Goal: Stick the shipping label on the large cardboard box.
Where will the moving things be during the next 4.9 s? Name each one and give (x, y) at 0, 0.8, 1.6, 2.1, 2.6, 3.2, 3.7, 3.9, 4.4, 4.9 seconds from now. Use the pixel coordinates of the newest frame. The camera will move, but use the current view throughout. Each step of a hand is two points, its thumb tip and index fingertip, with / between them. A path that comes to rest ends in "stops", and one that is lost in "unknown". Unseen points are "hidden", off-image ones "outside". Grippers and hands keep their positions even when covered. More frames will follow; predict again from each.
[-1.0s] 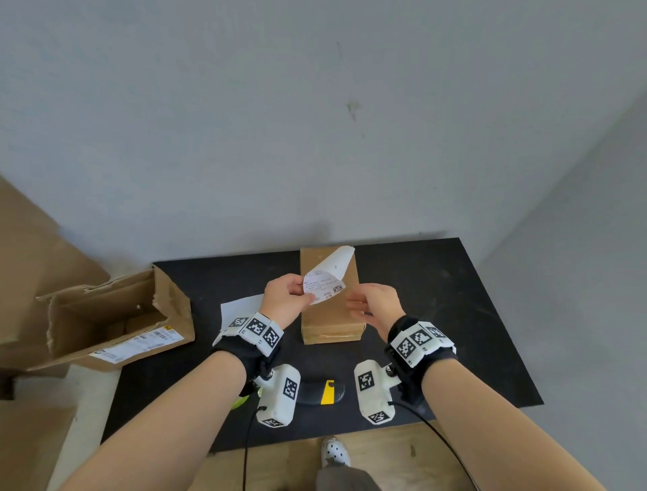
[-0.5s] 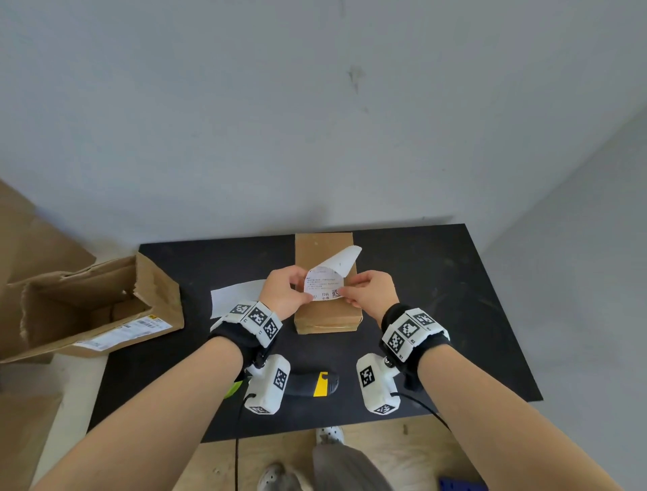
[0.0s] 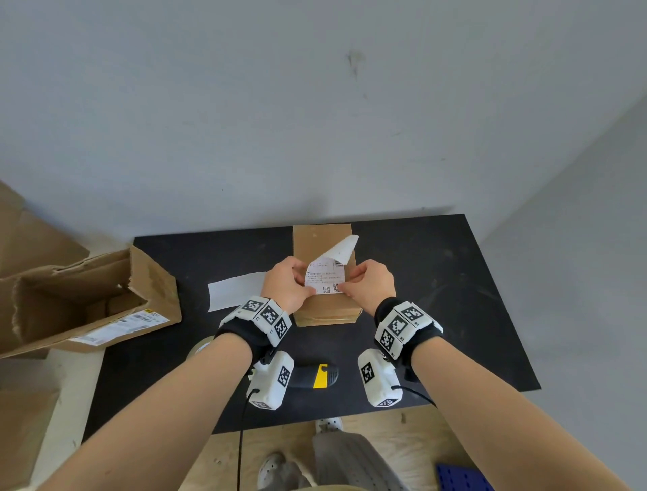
left hand: (316, 288)/(305, 266) (303, 297)/(305, 293) (308, 298)/(315, 289) (309, 296)/(317, 274) (309, 299)/(309, 236) (310, 298)/(301, 239) (309, 297)/(293, 244) (309, 297)/(292, 248) (308, 301)/(296, 257) (308, 304)/(295, 257)
right hand: (340, 285)/(351, 274) (339, 300)/(333, 293) (337, 320)/(341, 285) (332, 282)/(336, 258) (332, 252)/(334, 232) (308, 247)/(301, 228) (312, 271)/(300, 247) (312, 295)/(301, 273) (337, 306)/(333, 278) (322, 317)/(308, 290)

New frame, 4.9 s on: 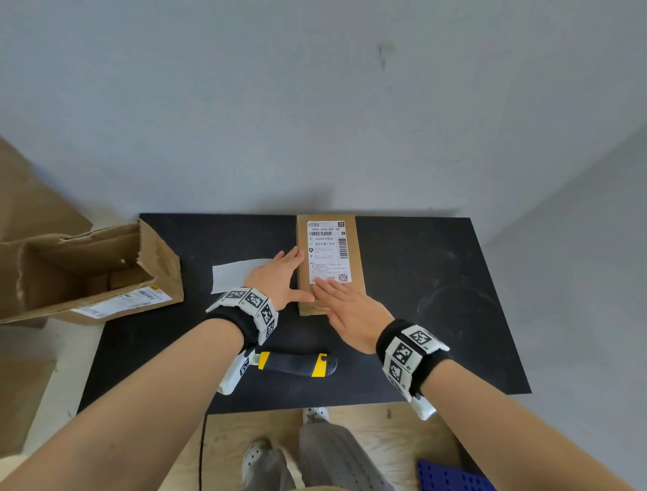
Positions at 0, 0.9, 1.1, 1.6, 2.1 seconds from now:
left hand: (313, 293)/(303, 246) (312, 295)/(310, 243) (313, 295)/(312, 244) (312, 293)/(315, 256) (300, 308)/(320, 274)
right hand: (327, 307)/(314, 280) (311, 241)/(306, 222) (339, 238)/(334, 218) (351, 283)/(346, 258) (338, 309)/(336, 279)

